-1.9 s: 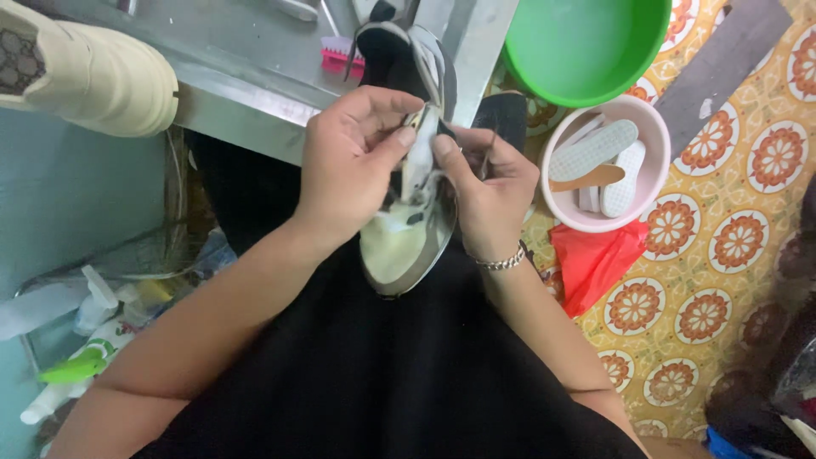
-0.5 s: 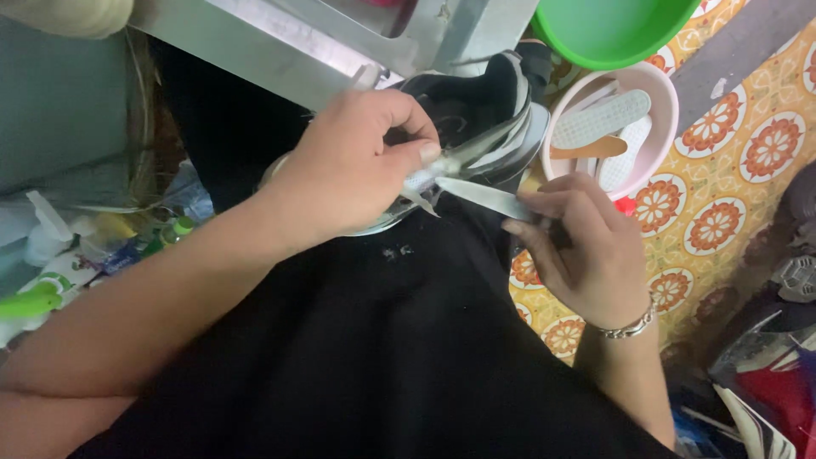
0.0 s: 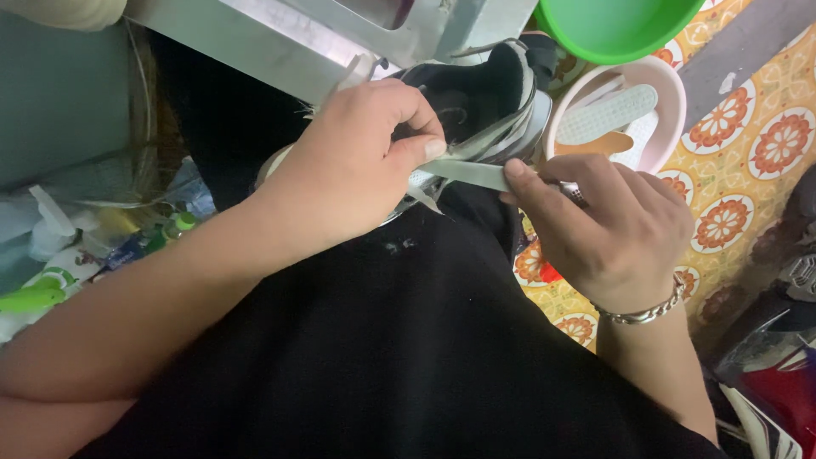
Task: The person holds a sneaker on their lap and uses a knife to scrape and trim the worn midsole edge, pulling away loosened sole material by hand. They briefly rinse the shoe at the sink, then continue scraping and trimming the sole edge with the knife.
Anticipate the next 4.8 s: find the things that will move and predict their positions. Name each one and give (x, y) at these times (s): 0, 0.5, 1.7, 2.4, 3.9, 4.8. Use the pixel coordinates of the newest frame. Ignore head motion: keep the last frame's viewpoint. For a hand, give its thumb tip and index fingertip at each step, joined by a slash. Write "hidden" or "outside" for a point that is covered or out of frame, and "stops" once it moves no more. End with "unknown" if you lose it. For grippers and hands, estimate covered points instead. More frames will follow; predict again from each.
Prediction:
grey, black and cream sneaker: (440, 138) (443, 137) (449, 132) (453, 128) (464, 134) (459, 134)
metal knife: (500, 179) (490, 174) (496, 172) (481, 185) stops
left hand: (439, 145)/(433, 143) (433, 147)/(424, 146) (437, 147)/(436, 142) (436, 140)/(434, 135) (431, 137)/(438, 141) (418, 133)/(423, 138)
right hand: (513, 187)/(508, 162) (507, 173)/(495, 158) (512, 167)/(495, 151) (493, 185)/(492, 166) (478, 193)/(496, 175) (483, 191)/(498, 177)

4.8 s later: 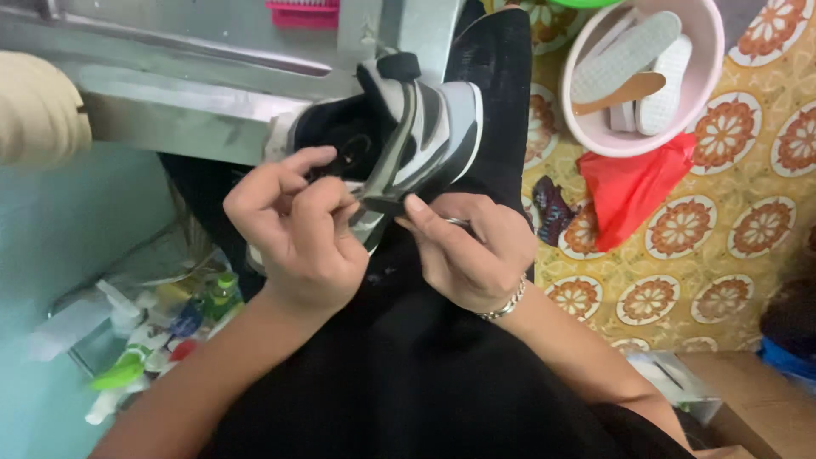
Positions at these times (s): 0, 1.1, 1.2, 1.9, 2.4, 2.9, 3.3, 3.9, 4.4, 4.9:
grey, black and cream sneaker: (374, 166) (356, 179) (356, 180) (357, 170) (359, 181) stops
metal knife: (408, 210) (490, 183) (508, 160) (483, 154) (452, 181) (402, 232) (437, 210) (485, 160) (459, 151) (462, 137)
left hand: (334, 176)/(333, 184) (357, 201)/(332, 185) (358, 206)/(340, 183) (346, 196)/(331, 157) (354, 199)/(343, 152) (360, 199)/(349, 153) (358, 194)/(338, 158) (338, 184)/(348, 161) (343, 173)/(348, 150) (347, 172)/(357, 148)
right hand: (422, 210)/(418, 200) (482, 201)/(480, 171) (480, 188)/(476, 160) (411, 181)/(430, 157) (376, 204)/(426, 164) (401, 211)/(383, 190) (415, 198)/(417, 199) (395, 177)/(411, 160) (402, 175)/(419, 174) (413, 153)/(407, 150)

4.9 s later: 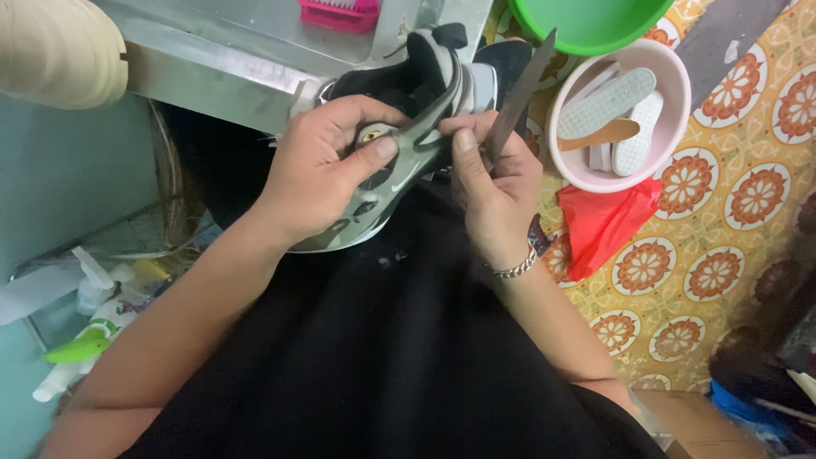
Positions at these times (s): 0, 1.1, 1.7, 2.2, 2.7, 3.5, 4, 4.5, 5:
grey, black and cream sneaker: (402, 156) (401, 136) (401, 128) (408, 138) (421, 145) (412, 136) (414, 135) (412, 136) (408, 131)
metal knife: (504, 125) (477, 180) (444, 156) (513, 131) (499, 130) (477, 207) (461, 193) (452, 184) (532, 145)
left hand: (396, 145)/(408, 125) (410, 143)/(404, 124) (423, 133)/(422, 100) (423, 133)/(426, 114) (419, 129)/(427, 111) (425, 140)/(443, 114) (440, 152)/(441, 115) (439, 155)/(435, 108) (437, 164)/(435, 96)
right hand: (458, 135)/(450, 134) (418, 163)/(429, 144) (435, 139)/(447, 114) (452, 133)/(452, 125) (447, 132)/(448, 127) (473, 221)/(462, 202) (454, 206)/(450, 178) (445, 185)/(441, 170) (454, 153)/(501, 143)

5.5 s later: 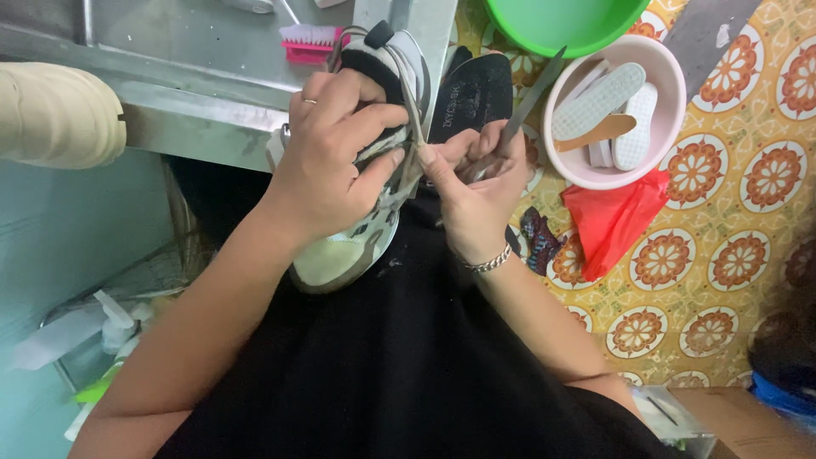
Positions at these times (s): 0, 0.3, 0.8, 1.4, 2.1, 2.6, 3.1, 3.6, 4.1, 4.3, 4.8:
grey, black and cream sneaker: (379, 153) (377, 152) (377, 129) (302, 106) (336, 127) (338, 120) (335, 137) (340, 138) (360, 141) (357, 141) (359, 148)
metal knife: (513, 128) (506, 126) (525, 126) (389, 150) (423, 164) (431, 124) (424, 208) (405, 233) (400, 245) (397, 250) (388, 252)
left hand: (396, 159)/(401, 124) (392, 152)/(395, 120) (385, 154)/(369, 104) (322, 166)/(334, 111) (275, 153)/(265, 159) (305, 189)/(299, 192) (334, 207)/(324, 228) (336, 204)/(333, 212) (350, 205)/(344, 221) (347, 209)/(345, 221) (344, 210)/(338, 226)
right hand: (426, 150)/(477, 144) (422, 149)/(472, 139) (413, 146)/(485, 134) (344, 156)/(386, 144) (434, 189)/(427, 190) (362, 161)/(392, 117) (437, 222)/(438, 199) (409, 255)/(405, 211) (399, 260)/(392, 223) (396, 260)/(388, 223) (388, 265)/(378, 224)

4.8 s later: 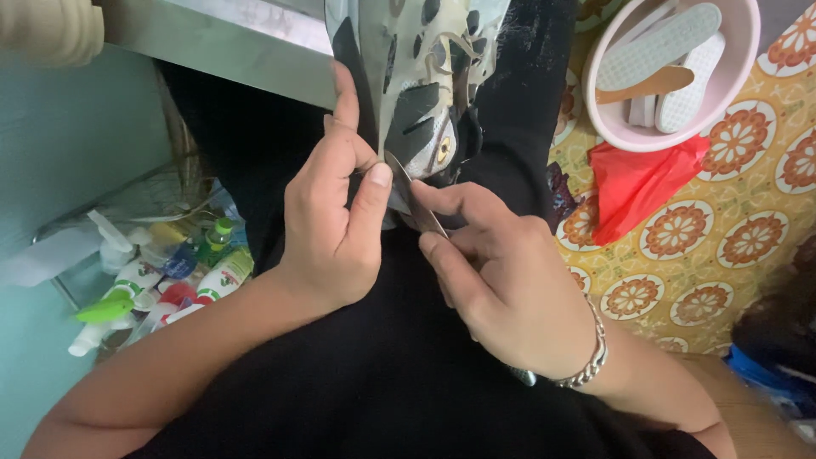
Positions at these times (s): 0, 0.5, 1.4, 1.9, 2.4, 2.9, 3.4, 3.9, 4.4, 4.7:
grey, black and cream sneaker: (411, 87) (414, 92) (426, 91) (469, 105) (489, 114) (488, 108) (489, 116) (430, 83) (396, 70) (415, 68)
metal knife: (431, 226) (424, 222) (442, 220) (483, 241) (472, 242) (468, 237) (463, 243) (538, 189) (479, 136) (492, 133)
left hand: (383, 168)/(372, 187) (384, 172)/(374, 193) (385, 168)/(378, 191) (423, 188)/(417, 200) (432, 192)/(427, 197) (425, 188)/(426, 195) (418, 185)/(419, 192) (370, 155)/(378, 167) (385, 142)/(356, 83) (388, 218)/(399, 144)
right hand: (431, 243)/(421, 188) (422, 239)/(413, 185) (441, 227)/(425, 181) (478, 247)/(460, 198) (473, 263)/(468, 208) (459, 254)/(457, 201) (457, 257)/(452, 210) (510, 203)/(527, 147) (419, 152)/(444, 152) (434, 152)/(448, 149)

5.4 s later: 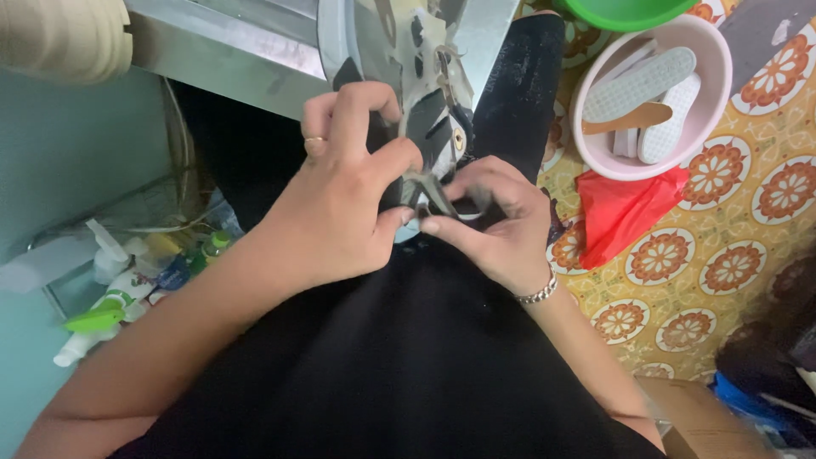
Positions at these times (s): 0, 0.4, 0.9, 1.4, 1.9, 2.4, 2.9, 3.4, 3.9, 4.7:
grey, black and cream sneaker: (414, 102) (414, 98) (389, 98) (401, 109) (405, 97) (387, 91) (400, 9) (412, 2) (398, 10) (386, 19)
metal knife: (479, 198) (499, 193) (473, 199) (514, 197) (559, 208) (537, 169) (556, 166) (508, 159) (490, 140) (483, 123)
left hand: (406, 215)/(411, 177) (400, 215)/(405, 170) (426, 244)/(421, 217) (434, 241)/(434, 235) (434, 202)/(396, 174) (429, 209)/(377, 175) (476, 129)/(445, 93) (466, 113)/(463, 83) (488, 115)/(461, 92) (481, 103)/(458, 96)
right hand: (433, 214)/(455, 195) (464, 201)/(460, 203) (455, 217)/(442, 195) (489, 205)/(474, 196) (521, 217)/(526, 187) (470, 174)/(485, 166) (548, 183)/(558, 147) (496, 172)/(513, 137) (478, 147)/(488, 147) (484, 143)/(489, 160)

